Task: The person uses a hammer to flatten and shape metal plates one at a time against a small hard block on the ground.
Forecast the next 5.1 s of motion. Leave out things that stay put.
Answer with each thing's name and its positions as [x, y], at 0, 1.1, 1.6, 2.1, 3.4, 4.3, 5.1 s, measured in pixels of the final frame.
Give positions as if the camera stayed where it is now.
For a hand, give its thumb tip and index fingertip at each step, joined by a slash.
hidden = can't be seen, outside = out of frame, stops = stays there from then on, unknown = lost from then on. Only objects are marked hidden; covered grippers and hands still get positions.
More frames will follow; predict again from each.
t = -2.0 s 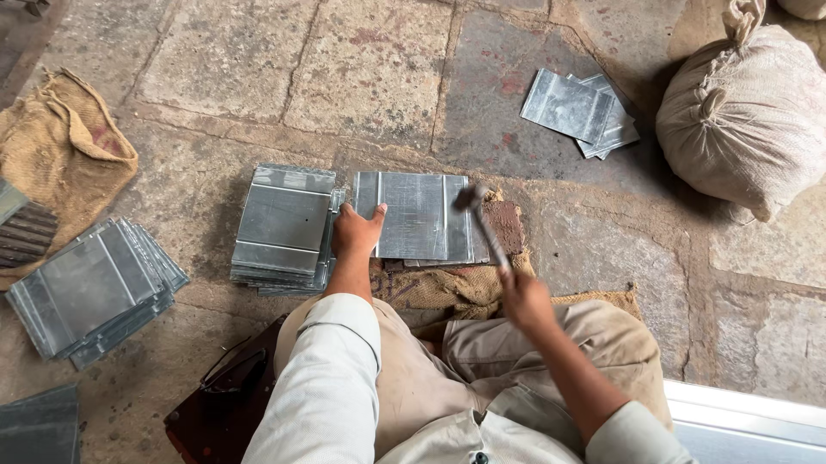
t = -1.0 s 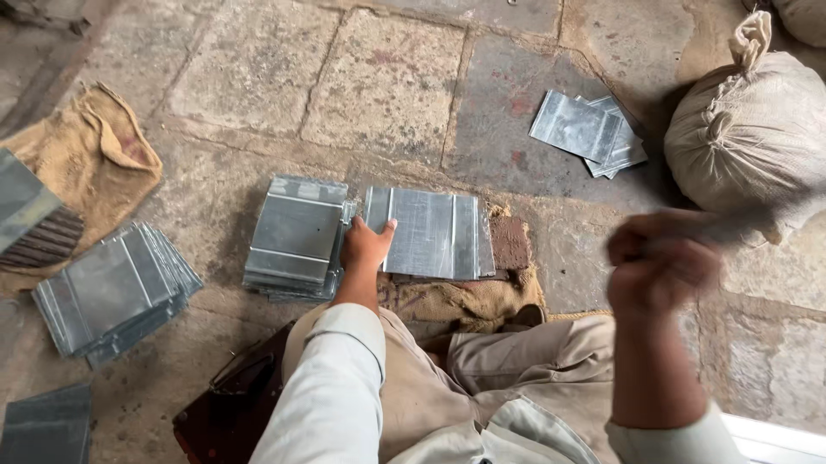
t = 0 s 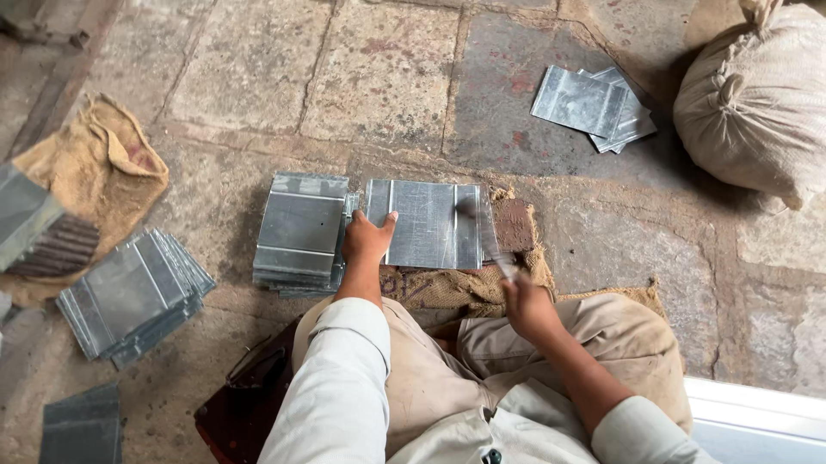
ball-peen hammer: [489, 238] [667, 141] [502, 207] [522, 223] [731, 285] [479, 221] [481, 193]
right hand: [509, 270]/[514, 275] [601, 213]/[586, 213] [517, 243]/[519, 260] [511, 250]/[516, 263] [625, 270]/[594, 240] [497, 240]/[504, 251] [495, 223]/[499, 237]

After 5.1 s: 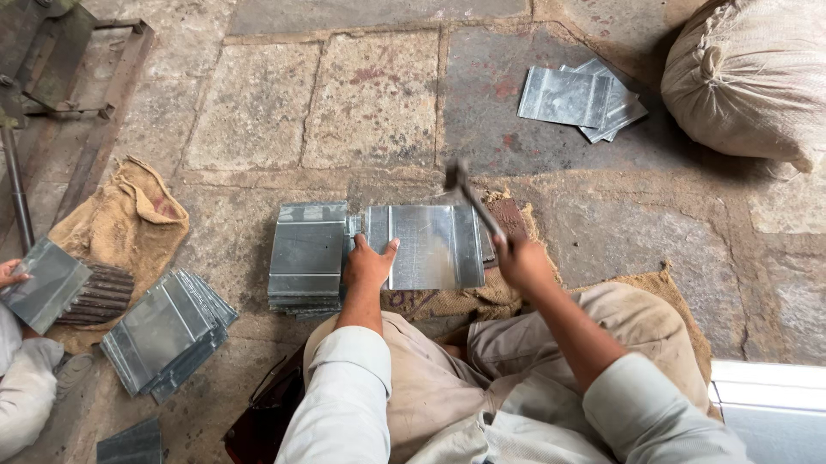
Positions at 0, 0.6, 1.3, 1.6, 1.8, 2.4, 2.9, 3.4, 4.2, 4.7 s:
ball-peen hammer: [479, 208] [481, 232] [490, 222] [496, 201] [555, 183] [521, 226] [505, 272] [505, 263] [519, 242] [500, 244]
left hand: [398, 242]/[360, 239] [401, 245]/[363, 238] [399, 245]/[361, 241] [396, 242]/[361, 244] [391, 236]/[359, 242] [394, 226]/[362, 224] stops
right hand: [495, 234]/[501, 247] [498, 246]/[506, 246] [506, 250]/[514, 255] [509, 238]/[512, 247] [540, 235]/[537, 230] [530, 249]/[531, 249] [521, 273]/[521, 276] [513, 267]/[518, 275] [516, 254]/[523, 254] [506, 252]/[514, 255]

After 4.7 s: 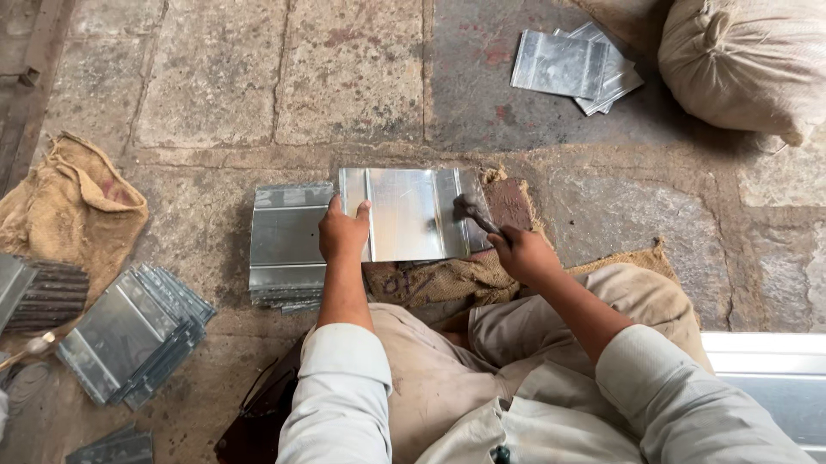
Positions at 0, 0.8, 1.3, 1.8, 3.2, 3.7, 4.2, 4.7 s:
ball-peen hammer: [487, 224] [482, 222] [500, 217] [490, 215] [495, 200] [486, 212] [497, 199] [492, 197]
ridged silver metal plate: [401, 214] [404, 217] [403, 216] [405, 219] [406, 222] [407, 221] [407, 221] [412, 228]
right hand: [493, 232]/[500, 235] [495, 230]/[498, 232] [506, 235]/[508, 238] [494, 223]/[495, 225] [503, 216]/[506, 222] [497, 217]/[501, 220] [502, 211]/[502, 211] [501, 209]/[505, 216]

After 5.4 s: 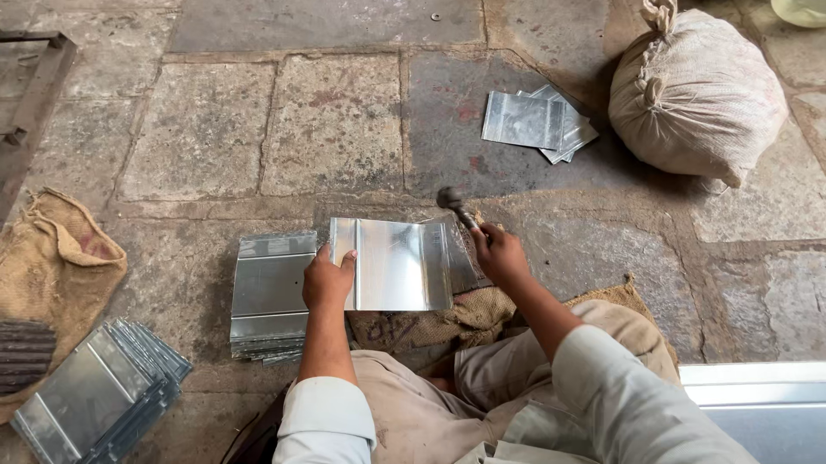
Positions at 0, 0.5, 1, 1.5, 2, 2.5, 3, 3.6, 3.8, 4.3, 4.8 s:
ball-peen hammer: [467, 220] [501, 253] [511, 270] [504, 269] [712, 250] [488, 258] [517, 283] [478, 280] [489, 246] [464, 284] [660, 316]
ridged silver metal plate: [390, 266] [386, 261] [391, 233] [410, 262] [386, 248] [390, 247] [392, 248] [392, 249] [392, 247] [393, 252] [397, 253]
left hand: [355, 252]/[326, 245] [343, 248]/[325, 253] [347, 248]/[348, 250] [361, 274]/[353, 269] [361, 252]/[328, 267] [366, 250]/[332, 262] stops
right hand: [476, 235]/[477, 237] [504, 255]/[499, 274] [514, 269]/[505, 287] [506, 272]/[500, 289] [602, 260]/[594, 256] [492, 277]/[494, 282] [489, 297]/[490, 301] [492, 301]/[491, 300] [496, 280]/[500, 291] [487, 288]/[491, 301] [575, 307]/[556, 287]

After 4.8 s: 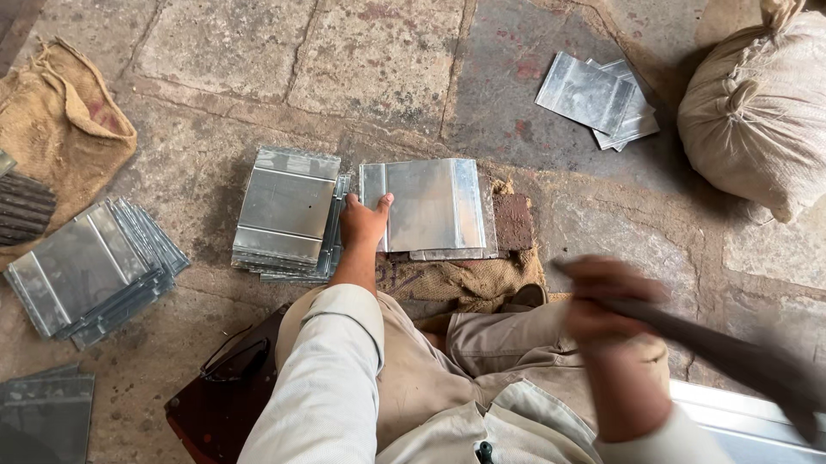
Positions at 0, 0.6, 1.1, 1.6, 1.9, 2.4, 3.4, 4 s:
ball-peen hammer: [703, 343] [764, 308] [649, 170] [503, 235] [726, 339] [767, 227] [547, 259] [656, 308]
right hand: [612, 310]/[595, 285] [699, 321]/[703, 278] [626, 227]/[606, 243] [513, 268]/[518, 283] [641, 327]/[597, 287] [693, 267]/[660, 253] [524, 273]/[523, 272] [612, 289]/[571, 256]

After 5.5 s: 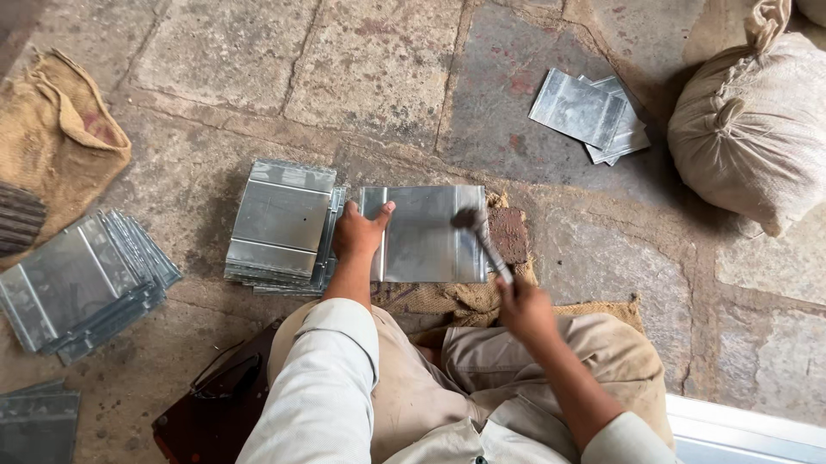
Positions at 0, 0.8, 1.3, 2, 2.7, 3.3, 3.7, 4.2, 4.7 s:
ball-peen hammer: [490, 250] [533, 203] [483, 243] [490, 232] [496, 217] [489, 213] [619, 136] [496, 196] [504, 199]
right hand: [503, 271]/[506, 290] [536, 244]/[535, 259] [506, 266]/[503, 265] [498, 263]/[506, 277] [505, 250]/[510, 271] [500, 238]/[505, 245] [587, 194]/[586, 185] [503, 229]/[507, 215] [509, 231]/[518, 208]

